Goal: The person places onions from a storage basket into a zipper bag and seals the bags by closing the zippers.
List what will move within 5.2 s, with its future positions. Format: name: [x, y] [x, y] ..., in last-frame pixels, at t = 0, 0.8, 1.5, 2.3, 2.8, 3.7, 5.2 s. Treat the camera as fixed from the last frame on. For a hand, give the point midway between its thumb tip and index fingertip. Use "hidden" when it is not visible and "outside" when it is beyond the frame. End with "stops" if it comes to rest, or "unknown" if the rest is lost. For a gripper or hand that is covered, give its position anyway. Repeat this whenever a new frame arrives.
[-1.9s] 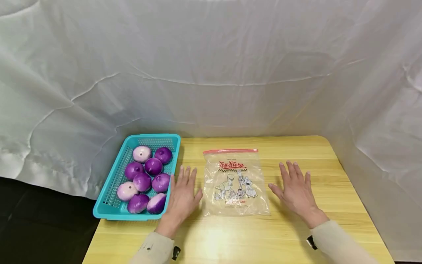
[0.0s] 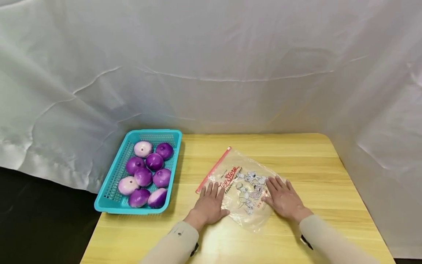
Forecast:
clear printed zipper bag with red seal: [241, 188] [247, 188] [253, 186] [259, 186] [262, 185] [263, 180] [259, 186]
left hand: [228, 199] [227, 196] [239, 206] [211, 193] [211, 194] [237, 183] [226, 181]
right hand: [266, 188] [259, 197] [273, 181] [226, 182] [229, 184] [250, 171] [257, 179]

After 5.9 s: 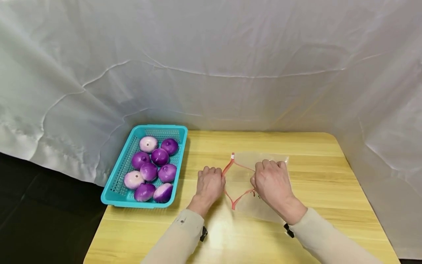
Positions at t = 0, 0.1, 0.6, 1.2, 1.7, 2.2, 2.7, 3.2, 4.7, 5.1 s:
clear printed zipper bag with red seal: [260, 184] [260, 184] [260, 183] [259, 184] [261, 184] [264, 183] [268, 183] [270, 184] [272, 186] [273, 186]
purple onion with pale underside: [149, 172] [149, 172] [149, 172] [149, 172] [149, 172] [149, 172] [149, 172] [149, 172] [152, 169] [151, 162]
left hand: [224, 177] [224, 177] [223, 178] [224, 179] [227, 177] [203, 168] [156, 167] [151, 168] [150, 169] [150, 164]

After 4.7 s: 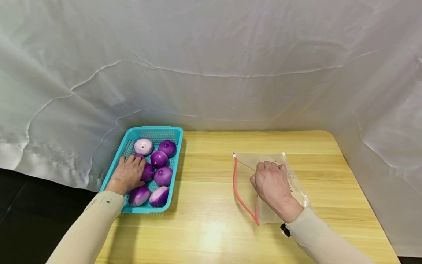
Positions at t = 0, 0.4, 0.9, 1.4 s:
purple onion with pale underside: [147, 172] [146, 166] [151, 158] [159, 153]
left hand: [146, 172] [145, 167] [148, 159] [157, 154]

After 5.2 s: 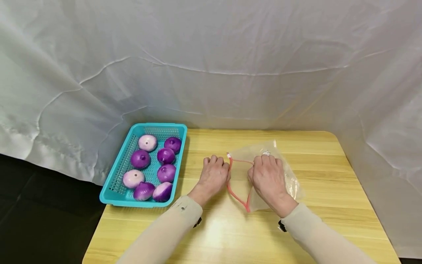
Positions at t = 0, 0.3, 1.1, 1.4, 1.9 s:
left hand: [228, 170] [230, 166] [230, 164] [228, 166] [198, 158]

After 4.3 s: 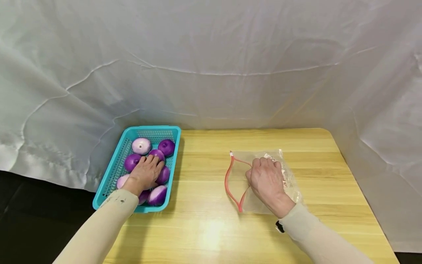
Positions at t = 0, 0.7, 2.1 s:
purple onion: [163, 175] [160, 167] [157, 151]
left hand: [163, 174] [159, 169] [155, 152]

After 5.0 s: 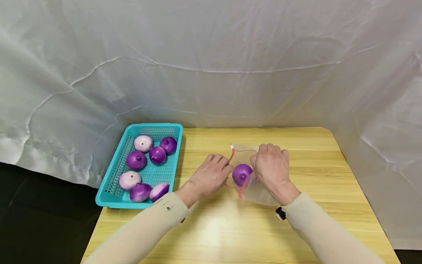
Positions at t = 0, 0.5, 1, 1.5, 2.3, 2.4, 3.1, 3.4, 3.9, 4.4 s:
clear printed zipper bag with red seal: [255, 175] [254, 174] [254, 166] [258, 175] [259, 171] [259, 172] [251, 178] stops
purple onion with pale underside: [251, 169] [253, 167] [249, 165] [260, 174] [262, 171] [264, 171] hidden hidden hidden hidden
purple onion: [243, 175] [242, 173] [249, 176] [258, 186] [263, 184] [266, 184] [258, 193] stops
left hand: [230, 173] [220, 167] [233, 158] [224, 163] [226, 161] [226, 161] [224, 168] [222, 167] [221, 167] [205, 165]
right hand: [262, 158] [266, 156] [278, 153] [276, 156] [289, 155] [289, 154] [261, 163] [261, 164] [261, 163] [263, 161]

